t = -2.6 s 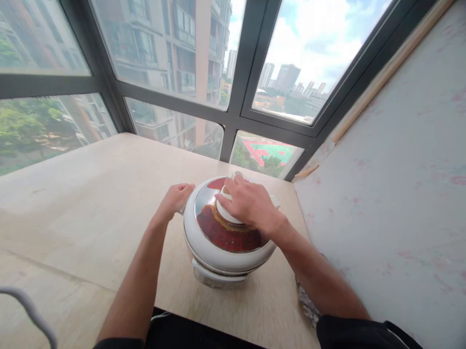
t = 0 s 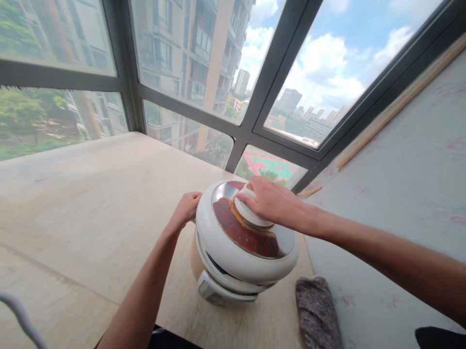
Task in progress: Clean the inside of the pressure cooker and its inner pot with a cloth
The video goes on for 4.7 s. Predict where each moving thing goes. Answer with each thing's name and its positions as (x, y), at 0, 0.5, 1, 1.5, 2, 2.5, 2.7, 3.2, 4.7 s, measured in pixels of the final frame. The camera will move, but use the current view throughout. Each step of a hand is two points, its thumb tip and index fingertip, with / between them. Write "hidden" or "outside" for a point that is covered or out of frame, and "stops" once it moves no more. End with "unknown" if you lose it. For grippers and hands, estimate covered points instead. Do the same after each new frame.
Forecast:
white and maroon cooker lid: (246, 225) (272, 194) (288, 196) (280, 206) (277, 212) (278, 213) (277, 212) (280, 212) (303, 224)
right hand: (238, 193)/(249, 192) (265, 167)/(274, 171) (283, 178)/(290, 178) (278, 193)/(285, 194) (276, 198)/(283, 199) (277, 200)/(283, 200) (277, 201)/(283, 200) (278, 199)/(280, 198) (266, 226)/(264, 222)

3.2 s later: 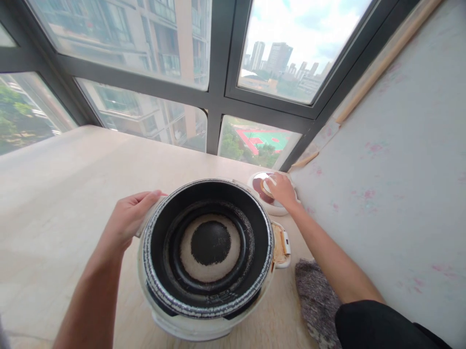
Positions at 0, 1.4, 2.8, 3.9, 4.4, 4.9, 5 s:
black and copper inner pot: (208, 248) (208, 248) (148, 272) (360, 283) (312, 257) (291, 249) (290, 247)
right hand: (267, 178)/(270, 175) (242, 224)/(241, 217) (297, 241)/(281, 215) (391, 253)/(382, 231) (340, 246)/(339, 228) (319, 242)/(321, 227) (318, 242)/(321, 227)

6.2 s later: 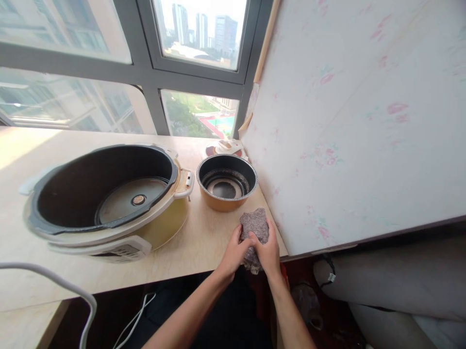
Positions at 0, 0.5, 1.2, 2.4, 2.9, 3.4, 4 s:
gray-purple cloth: (254, 236) (244, 243) (224, 262) (111, 146) (104, 172) (82, 207) (149, 191)
left hand: (254, 239)/(246, 222) (252, 248)/(243, 222) (229, 263)/(219, 230) (9, 162)/(15, 156) (41, 164)/(59, 162) stops
right hand: (251, 231)/(266, 217) (247, 248)/(253, 224) (243, 268)/(237, 221) (112, 138)/(129, 137) (93, 173)/(116, 153) (82, 228)/(73, 217) (144, 189)/(145, 193)

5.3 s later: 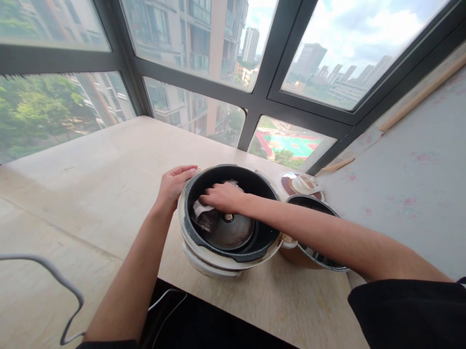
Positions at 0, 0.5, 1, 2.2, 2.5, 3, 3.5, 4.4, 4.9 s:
gray-purple cloth: (211, 208) (244, 209) (244, 223) (241, 210) (209, 212) (246, 219) (219, 202) (223, 217) (214, 203)
right hand: (208, 201)/(204, 202) (242, 207)/(239, 196) (241, 221)/(238, 212) (234, 205)/(233, 188) (212, 210)/(208, 208) (234, 242)/(239, 247) (227, 205)/(211, 191) (222, 244)/(227, 245) (208, 206)/(204, 209)

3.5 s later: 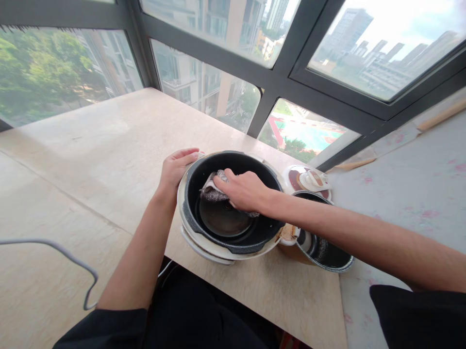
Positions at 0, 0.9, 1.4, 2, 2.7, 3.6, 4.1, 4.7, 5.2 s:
gray-purple cloth: (221, 190) (223, 205) (216, 190) (227, 188) (229, 225) (255, 203) (253, 205) (225, 190) (211, 207)
right hand: (229, 194)/(214, 178) (220, 231)/(225, 232) (209, 193)/(205, 194) (226, 178)/(224, 171) (244, 224)/(225, 234) (266, 201)/(252, 209) (249, 200)/(239, 204) (233, 179)/(229, 179) (206, 193)/(201, 194)

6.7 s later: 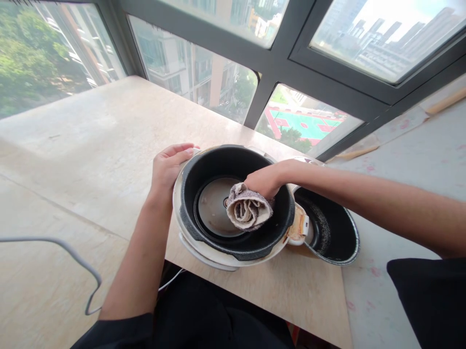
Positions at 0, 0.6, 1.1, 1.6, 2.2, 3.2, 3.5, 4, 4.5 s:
gray-purple cloth: (248, 207) (213, 208) (229, 214) (289, 201) (234, 176) (237, 167) (265, 182) (266, 203) (262, 208)
right hand: (259, 207)/(256, 207) (225, 228)/(217, 222) (239, 237)/(222, 225) (282, 199)/(272, 195) (229, 167)/(221, 165) (230, 151)/(224, 143) (263, 167)/(260, 158) (276, 192)/(266, 183) (275, 201)/(262, 187)

